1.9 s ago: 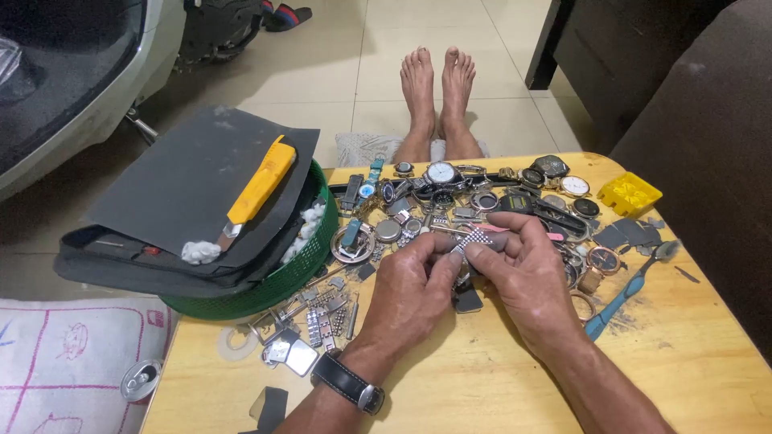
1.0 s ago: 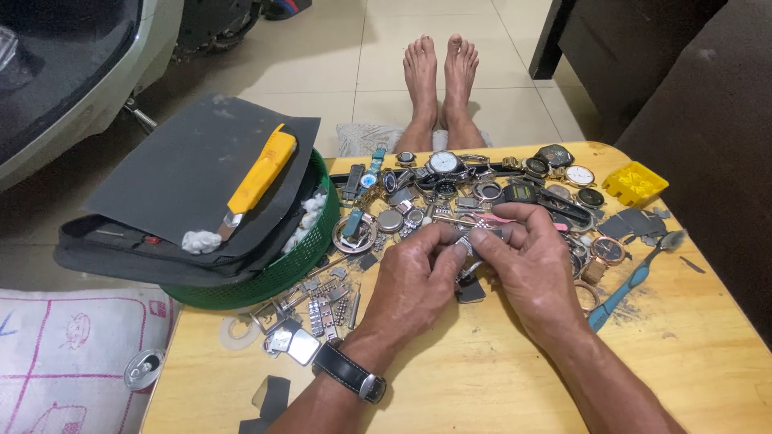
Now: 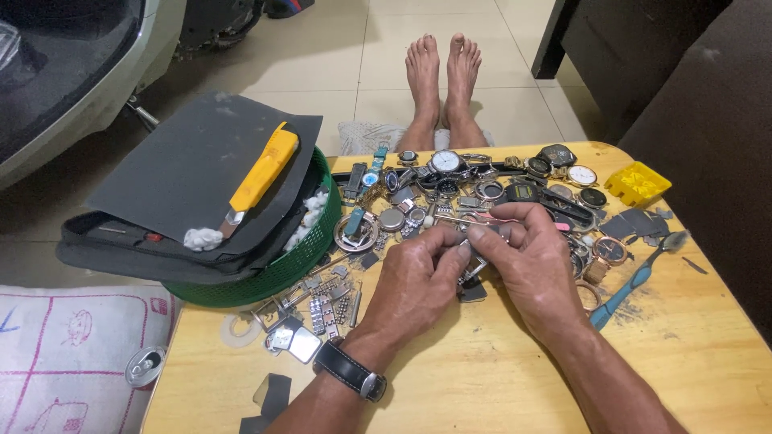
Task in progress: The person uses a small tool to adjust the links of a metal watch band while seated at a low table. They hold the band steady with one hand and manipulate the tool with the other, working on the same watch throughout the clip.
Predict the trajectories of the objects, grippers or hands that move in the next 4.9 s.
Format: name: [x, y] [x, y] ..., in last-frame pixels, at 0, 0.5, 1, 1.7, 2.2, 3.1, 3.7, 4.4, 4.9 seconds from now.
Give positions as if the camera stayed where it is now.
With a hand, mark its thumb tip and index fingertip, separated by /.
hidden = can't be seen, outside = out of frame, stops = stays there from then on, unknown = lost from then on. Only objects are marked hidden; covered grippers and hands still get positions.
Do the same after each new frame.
silver metal link watch band: [470, 248] [470, 249] [472, 237] [467, 240] [468, 235] stops
left hand: [462, 251]/[471, 249] [457, 251]/[468, 247] [448, 245]/[465, 242] [446, 244]/[460, 238] [446, 242]/[457, 237] [447, 241]/[459, 237] [462, 255]/[467, 259] [451, 241]/[466, 237] [447, 239]/[465, 233]

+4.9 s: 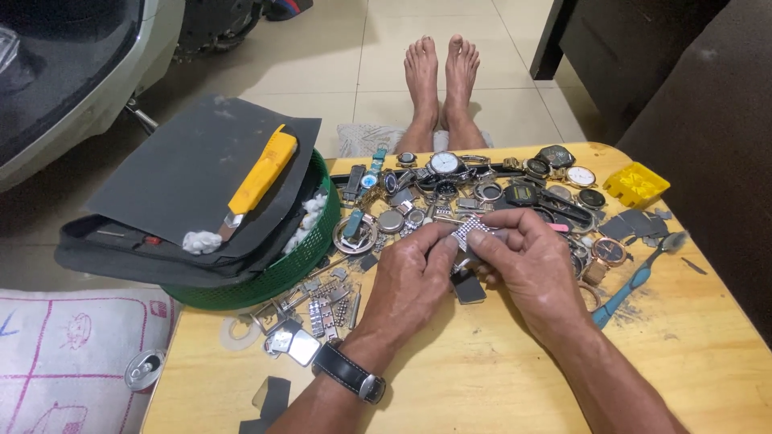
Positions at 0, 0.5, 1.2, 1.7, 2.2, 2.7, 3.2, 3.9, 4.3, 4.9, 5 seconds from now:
silver metal link watch band: [466, 233] [470, 248] [465, 240] [471, 247] [467, 235] [475, 254] [468, 248] [469, 250] [473, 238] [473, 239] [469, 248]
small dark sandpaper piece: [473, 239] [474, 233] [470, 238] [472, 239] [473, 240] hidden hidden hidden hidden [469, 257] [468, 256]
left hand: [445, 241]/[462, 234] [451, 244]/[469, 236] [452, 245]/[467, 238] [455, 248]/[470, 246] [450, 244]/[464, 243] [454, 252]/[470, 253] stops
right hand: [470, 236]/[484, 220] [475, 225]/[482, 212] [474, 234]/[495, 214] [488, 226]/[503, 208] [477, 237]/[493, 211] [483, 227]/[492, 213] [471, 239]/[490, 213] [472, 237]/[486, 215] [474, 243]/[490, 215] [466, 240]/[483, 214] [473, 232]/[488, 216]

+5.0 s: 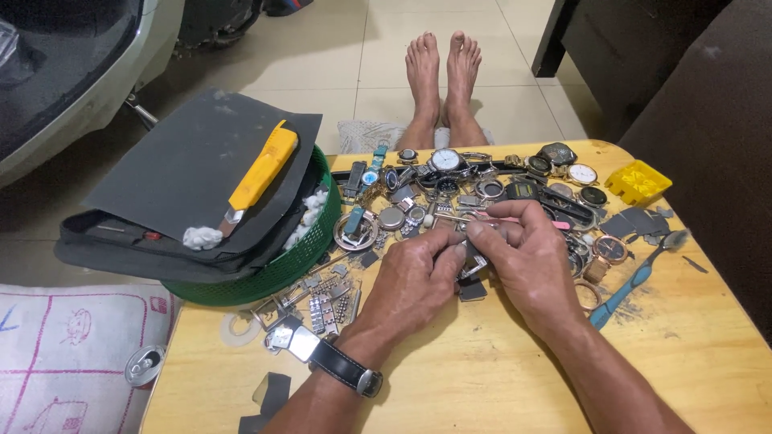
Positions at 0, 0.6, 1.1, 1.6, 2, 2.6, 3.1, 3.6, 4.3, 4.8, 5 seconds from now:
small dark sandpaper piece: [470, 254] [469, 253] [469, 252] [470, 251] [477, 240] [476, 239] [476, 238] [472, 241] [471, 247] [469, 251] [467, 253]
right hand: [475, 230]/[490, 213] [481, 226]/[494, 213] [472, 238]/[489, 215] [474, 239]/[493, 214] [481, 222]/[498, 209] [480, 232]/[478, 220] [481, 228]/[494, 212] [480, 229]/[499, 211] [487, 218]/[501, 209] [476, 234]/[495, 214] [470, 238]/[495, 212]

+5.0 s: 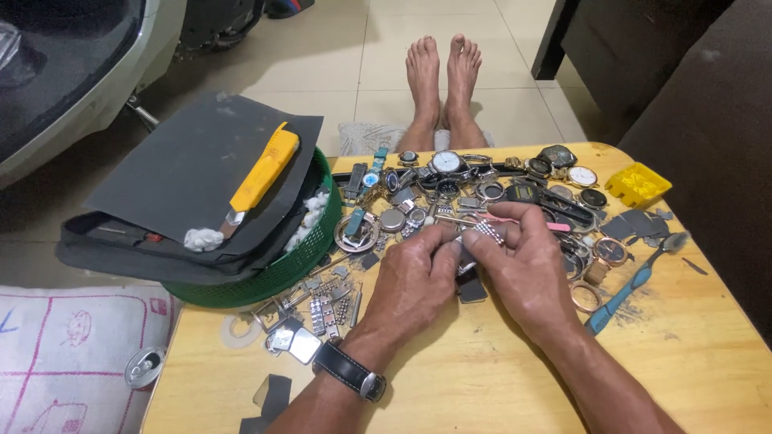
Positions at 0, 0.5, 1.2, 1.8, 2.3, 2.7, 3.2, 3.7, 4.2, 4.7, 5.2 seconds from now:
silver metal link watch band: [474, 234] [477, 250] [468, 243] [472, 232] [465, 237] [472, 233] [467, 239] [468, 231] [465, 231] [472, 243] [474, 250]
small dark sandpaper piece: [467, 253] [479, 233] [471, 242] [468, 251] [477, 248] [471, 253] [476, 246] [478, 251] [471, 242] [477, 231] [478, 240]
right hand: [469, 238]/[495, 212] [486, 218]/[501, 208] [476, 231]/[488, 222] [469, 240]/[485, 220] [481, 233]/[483, 219] [471, 235]/[487, 213] [479, 231]/[489, 213] [479, 236]/[491, 212] [472, 235]/[489, 214] [485, 217]/[504, 211] [480, 222]/[498, 210]

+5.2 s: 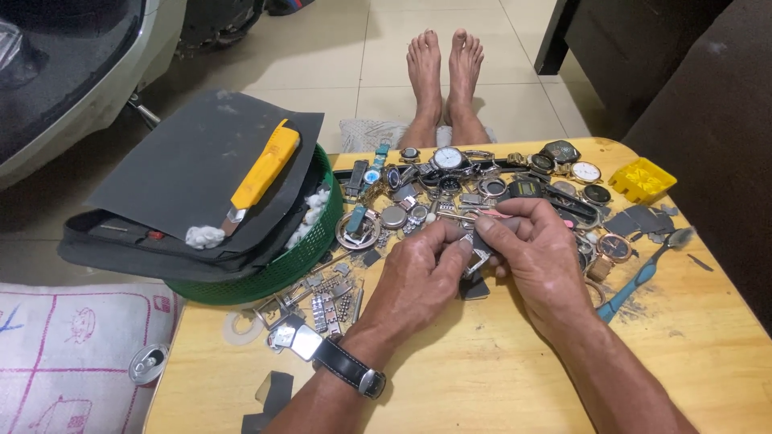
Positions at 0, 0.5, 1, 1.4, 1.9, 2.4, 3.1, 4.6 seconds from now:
silver metal link watch band: [475, 250] [472, 244] [466, 237] [472, 229] [469, 232] [471, 243] stops
right hand: [481, 221]/[500, 209] [483, 222]/[490, 211] [473, 227]/[493, 205] [470, 232]/[489, 210] [475, 231]/[490, 210] stops

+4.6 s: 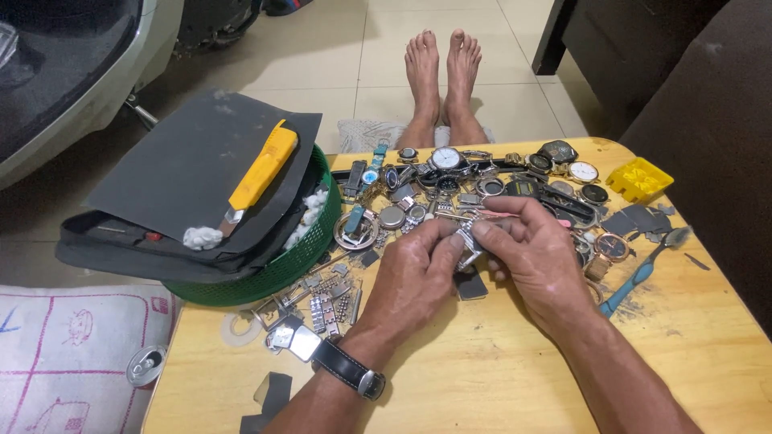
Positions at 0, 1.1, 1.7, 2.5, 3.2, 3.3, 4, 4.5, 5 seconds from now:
right hand: [475, 227]/[487, 203] [480, 221]/[479, 217] [477, 232]/[474, 217] [476, 230]/[487, 215] [483, 220]/[482, 205] [483, 216]/[489, 205] stops

